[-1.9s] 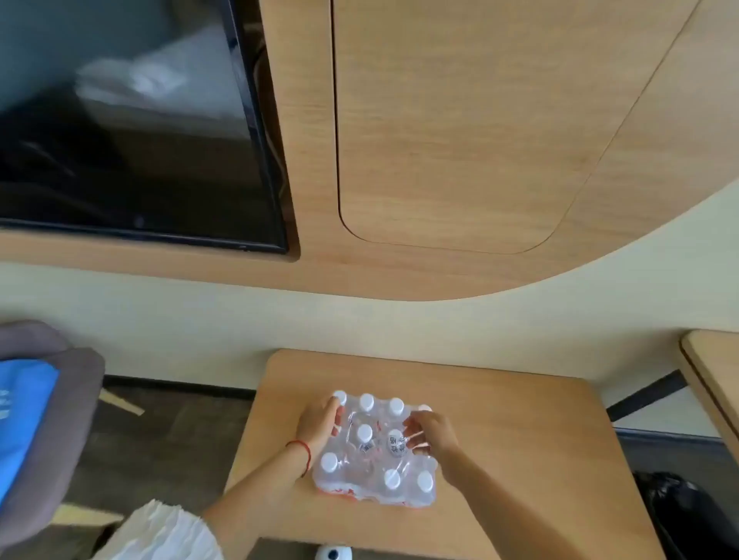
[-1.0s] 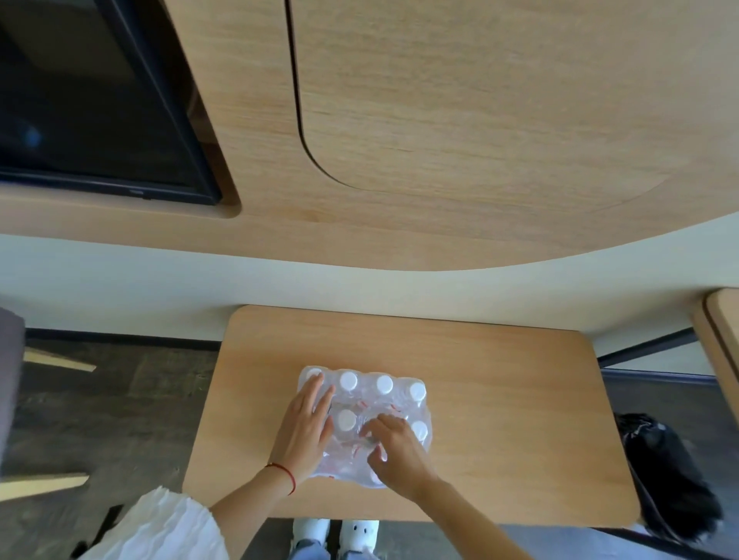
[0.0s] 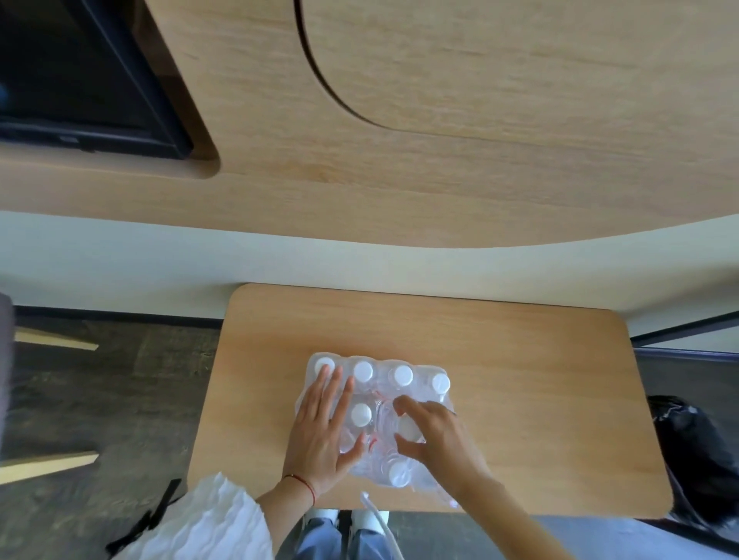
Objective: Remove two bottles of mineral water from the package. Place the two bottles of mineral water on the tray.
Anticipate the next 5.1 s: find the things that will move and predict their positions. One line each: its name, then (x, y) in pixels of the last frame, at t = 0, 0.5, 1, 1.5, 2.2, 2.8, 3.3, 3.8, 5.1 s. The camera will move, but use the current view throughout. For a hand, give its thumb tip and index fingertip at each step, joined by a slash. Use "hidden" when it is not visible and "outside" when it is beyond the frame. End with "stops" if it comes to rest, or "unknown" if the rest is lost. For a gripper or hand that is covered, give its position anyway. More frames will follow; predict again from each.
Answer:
clear water bottle with white cap and red label: (398, 427) (419, 435) (370, 405) (357, 399) (336, 401) outside hidden hidden outside
clear water bottle with white cap and red label: (360, 421) hidden hidden hidden (467, 448) outside hidden hidden outside
left hand: (366, 422)/(349, 377) (412, 493)/(389, 383) (401, 423)/(382, 379) (389, 417)/(364, 369) (379, 433)/(359, 376) outside unknown
right hand: (394, 442)/(394, 415) (425, 446)/(446, 420) (396, 401)/(396, 381) (355, 435)/(356, 409) (519, 374)/(480, 372) unknown

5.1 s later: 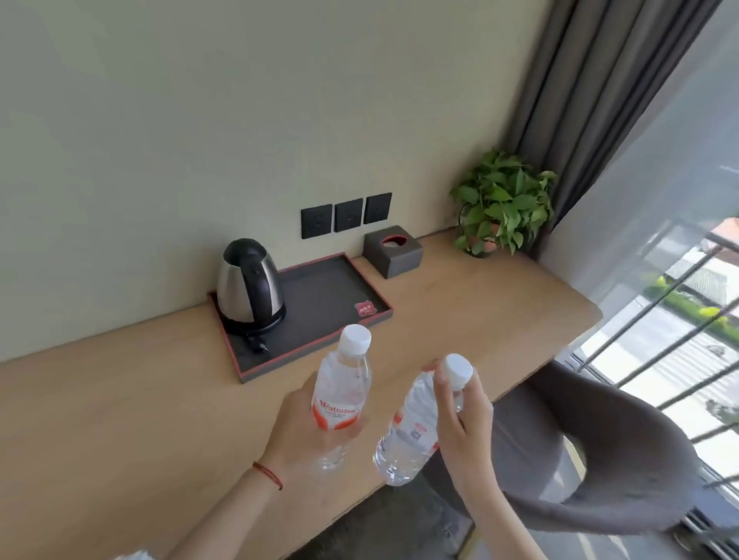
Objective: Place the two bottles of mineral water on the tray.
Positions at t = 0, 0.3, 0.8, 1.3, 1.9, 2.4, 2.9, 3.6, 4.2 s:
clear water bottle with white cap and red label: (338, 401) (349, 356) (359, 332) (362, 323) (370, 311) (371, 311) (371, 308) (331, 254) (314, 245)
clear water bottle with white cap and red label: (420, 425) (410, 345) (415, 304) (405, 296) (391, 280) (340, 243) (336, 236) stops
left hand: (364, 422)/(349, 386) (371, 371)/(358, 350) (381, 340)/(363, 323) (389, 328)/(348, 307) (376, 293)/(363, 299) (375, 294)/(364, 300) (378, 293)/(365, 298) (332, 235)/(317, 238) (303, 226)/(312, 227)
right hand: (438, 366)/(426, 372) (421, 307)/(412, 319) (410, 292)/(403, 292) (400, 288)/(393, 284) (377, 260)/(388, 253) (331, 224)/(334, 217) (331, 214)/(327, 212) stops

